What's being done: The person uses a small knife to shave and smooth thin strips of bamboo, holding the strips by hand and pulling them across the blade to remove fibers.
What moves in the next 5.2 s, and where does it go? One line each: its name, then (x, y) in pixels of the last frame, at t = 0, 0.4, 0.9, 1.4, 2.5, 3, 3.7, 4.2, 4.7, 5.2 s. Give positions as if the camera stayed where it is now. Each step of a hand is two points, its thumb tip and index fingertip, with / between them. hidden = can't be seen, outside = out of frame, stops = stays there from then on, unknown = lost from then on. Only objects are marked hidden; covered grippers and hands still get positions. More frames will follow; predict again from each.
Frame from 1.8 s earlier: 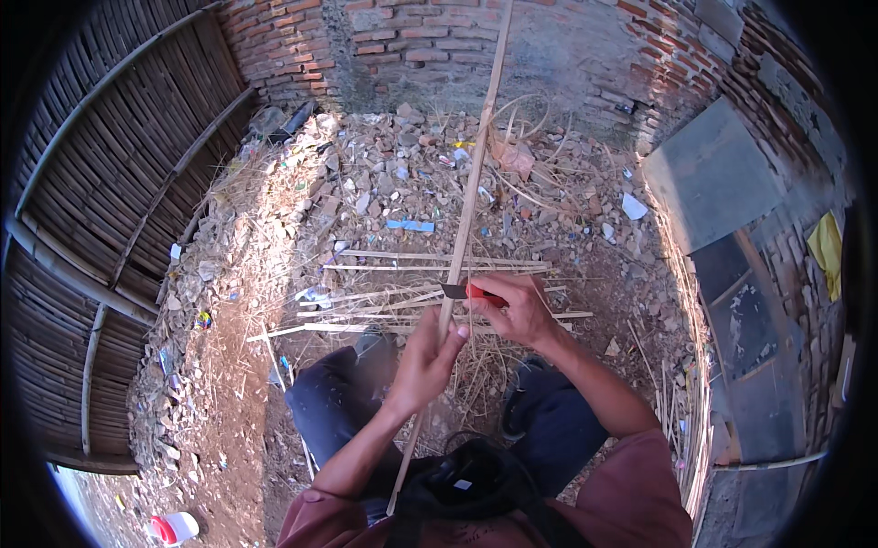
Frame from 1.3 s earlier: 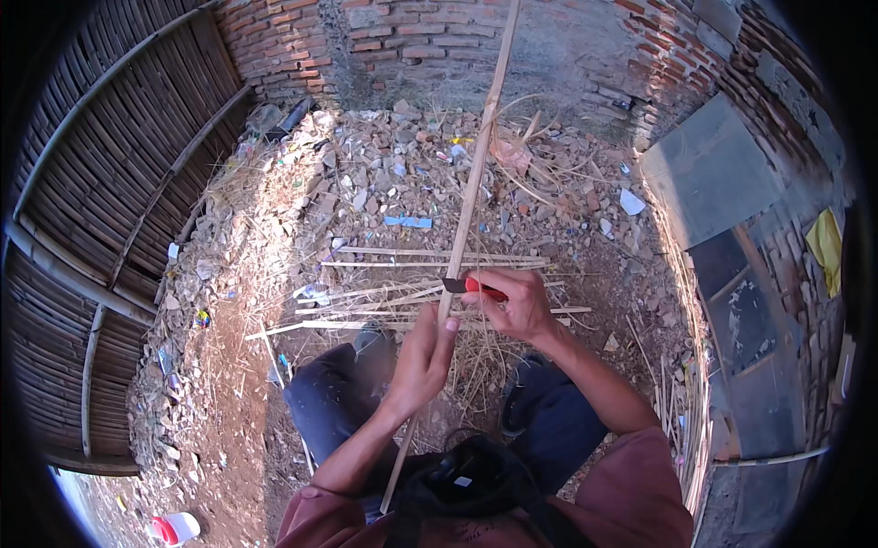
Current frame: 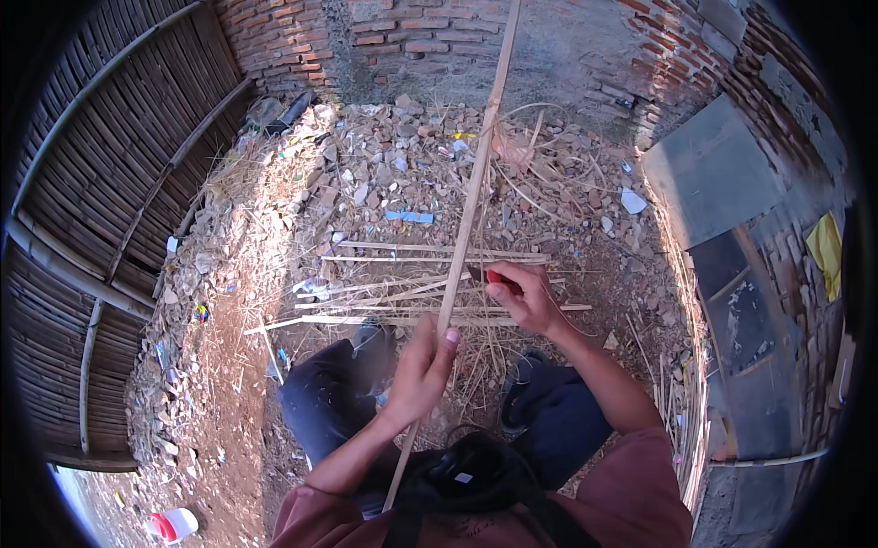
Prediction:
long bamboo strip: (462, 244) (464, 247) (466, 249) (504, 245) (474, 247) (481, 246) (517, 265) (490, 268) (438, 258) (368, 252)
red utility knife: (497, 278) (474, 298) (476, 298) (539, 220) (487, 286) (501, 263) (573, 217) (535, 240) (554, 277) (584, 221)
left hand: (456, 333)/(450, 339) (461, 330)/(452, 328) (458, 329)/(459, 333) (475, 355)/(463, 360) (448, 320)/(450, 348) (456, 333)/(456, 349) (473, 362)/(469, 371) (476, 340)/(481, 332) (437, 309)/(436, 305) (369, 277)/(377, 276)
right hand: (485, 290)/(487, 272) (464, 311)/(466, 291) (465, 309)/(469, 293) (529, 223)/(530, 216) (472, 300)/(480, 283) (490, 271)/(495, 258) (558, 209)/(558, 199) (516, 239)/(516, 222) (543, 289)/(546, 273) (571, 218)/(577, 205)

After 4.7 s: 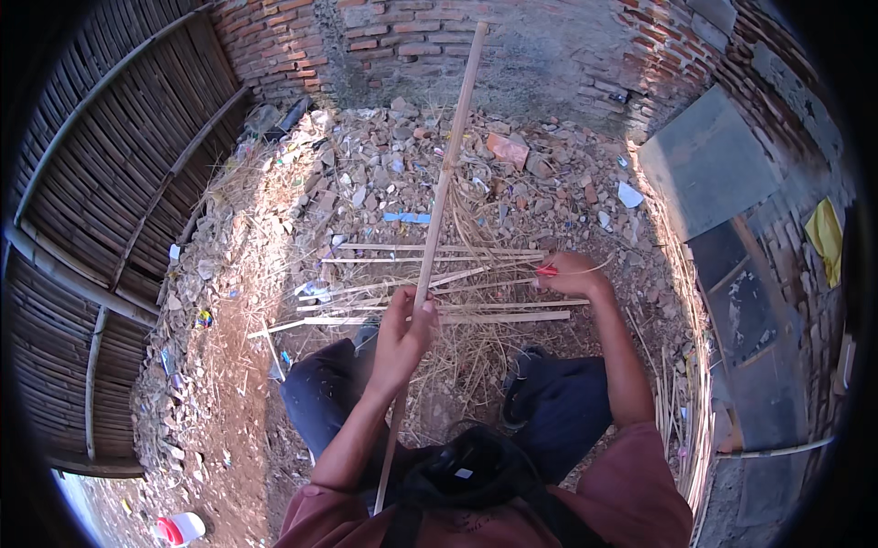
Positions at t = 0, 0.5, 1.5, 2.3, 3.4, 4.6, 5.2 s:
long bamboo strip: (429, 255) (363, 251) (236, 244) (251, 257) (463, 275) (486, 282) (478, 278)
red utility knife: (547, 271) (574, 214) (548, 233) (546, 231) (527, 256) (540, 254) (529, 256)
left hand: (430, 304)/(430, 300) (364, 275)/(372, 274) (245, 229)/(240, 247) (257, 249)/(249, 271) (438, 330)/(420, 327) (481, 317)/(487, 329) (483, 270)/(472, 252)
right hand: (537, 283)/(540, 268) (561, 211)/(566, 199) (536, 233)/(540, 222) (533, 234)/(536, 221) (484, 264)/(482, 250) (504, 257)/(493, 250) (489, 264)/(485, 258)

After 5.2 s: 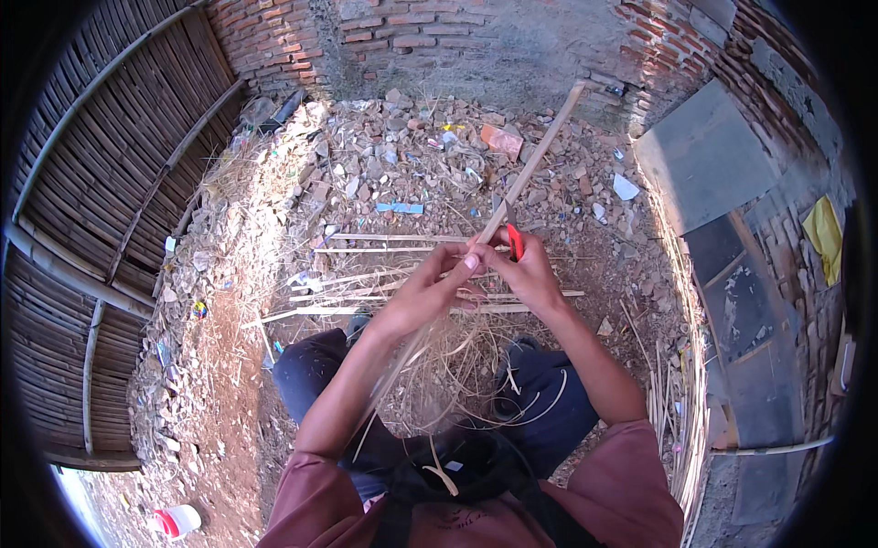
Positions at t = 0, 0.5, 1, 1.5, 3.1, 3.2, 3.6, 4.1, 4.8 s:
long bamboo strip: (464, 264) (468, 273) (444, 256) stops
red utility knife: (516, 242) (525, 238) (485, 257) (473, 270) (469, 272) (469, 273) (472, 283) (476, 302) (473, 284)
left hand: (469, 255)/(459, 239) (469, 317)/(473, 312) (448, 289)/(452, 292) (457, 289)/(460, 284) (459, 284)/(433, 293) (459, 284)/(433, 293) (457, 283)/(430, 296) (457, 282)/(431, 298) (464, 283)/(437, 294)
right hand: (475, 250)/(472, 244) (484, 245)/(482, 242) (486, 257)/(472, 271) (470, 270)/(471, 271) (464, 275)/(464, 270) (463, 275)/(463, 271) (458, 274)/(458, 286) (458, 276)/(458, 305) (461, 275)/(460, 273)

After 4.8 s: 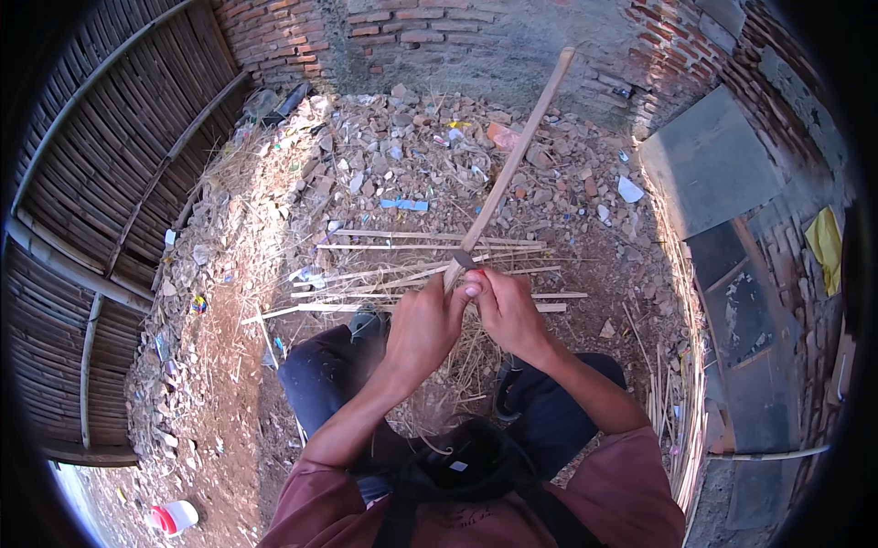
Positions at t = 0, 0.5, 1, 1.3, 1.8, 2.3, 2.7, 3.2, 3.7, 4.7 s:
long bamboo strip: (461, 258) (467, 259) (492, 253) (489, 259) (493, 265) (502, 265) stops
red utility knife: (484, 288) (491, 302) (521, 251) (519, 248) (526, 251) (541, 244) stops
left hand: (476, 286)/(447, 296) (476, 284)/(454, 299) (467, 284)/(474, 312) (460, 284)/(459, 286) (353, 173)/(362, 190) (192, 154)/(187, 148) (379, 159)/(363, 147) (491, 269)/(496, 251) (466, 240)/(477, 238) (480, 269)/(490, 265)
right hand: (473, 278)/(471, 276) (472, 280)/(472, 310) (506, 231)/(485, 236) (499, 233)/(489, 247) (508, 233)/(498, 247) (528, 223)/(517, 236) (525, 220)/(512, 232) (528, 223)/(514, 235) (517, 229)/(505, 241) (522, 230)/(510, 241)

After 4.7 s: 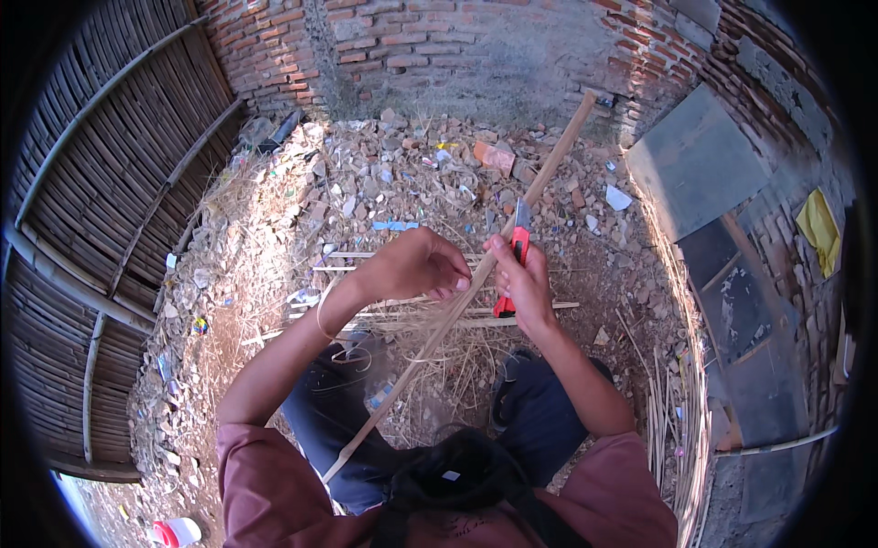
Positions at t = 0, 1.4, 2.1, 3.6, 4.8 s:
long bamboo strip: (480, 274) (491, 267) (460, 266) stops
red utility knife: (516, 256) (530, 246) (523, 253) (471, 294) (475, 289)
left hand: (458, 278)/(469, 274) (484, 284)/(480, 249) (475, 297)/(464, 297) (481, 329)/(467, 285) (482, 321)/(462, 287)
right hand: (496, 240)/(487, 251) (514, 227)/(501, 238) (517, 231)/(502, 242) (471, 264)/(463, 293) (478, 259)/(468, 288)

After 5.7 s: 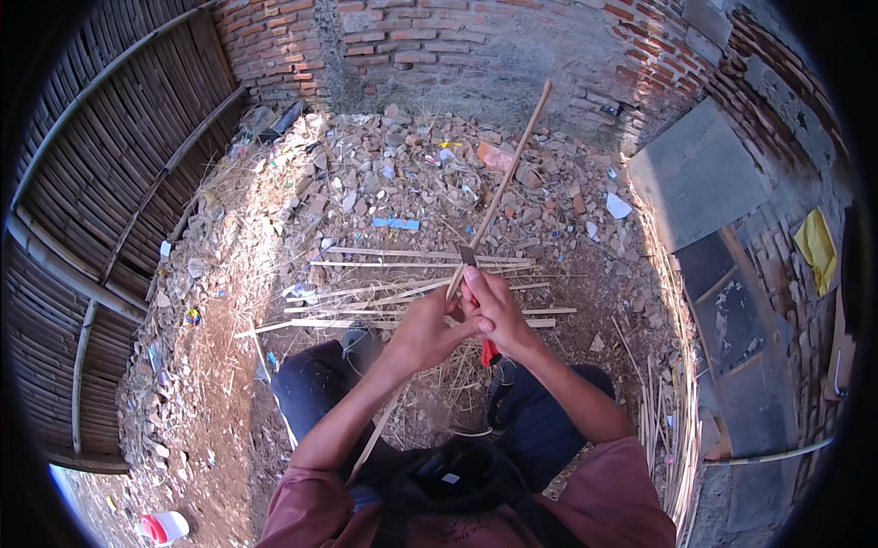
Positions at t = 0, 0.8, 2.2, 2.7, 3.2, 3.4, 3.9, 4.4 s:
long bamboo strip: (458, 274) (461, 266) (466, 263) (473, 273) (469, 268) (470, 269) (475, 273) (495, 283)
red utility knife: (480, 301) (477, 291) (508, 261) (507, 261) (502, 262) (501, 265) (503, 271) (545, 251)
left hand: (485, 326)/(464, 303) (485, 299)/(458, 292) (458, 273)/(475, 309) (451, 270)/(448, 281) (440, 241)/(434, 267) (444, 230)/(440, 261) (422, 206)/(422, 232) (220, 181)/(220, 191)
right hand: (473, 266)/(467, 299) (476, 263)/(465, 287) (501, 227)/(476, 226) (495, 232)/(479, 244) (488, 237)/(474, 248) (487, 240)/(474, 251) (485, 249)/(472, 260) (542, 230)/(525, 237)

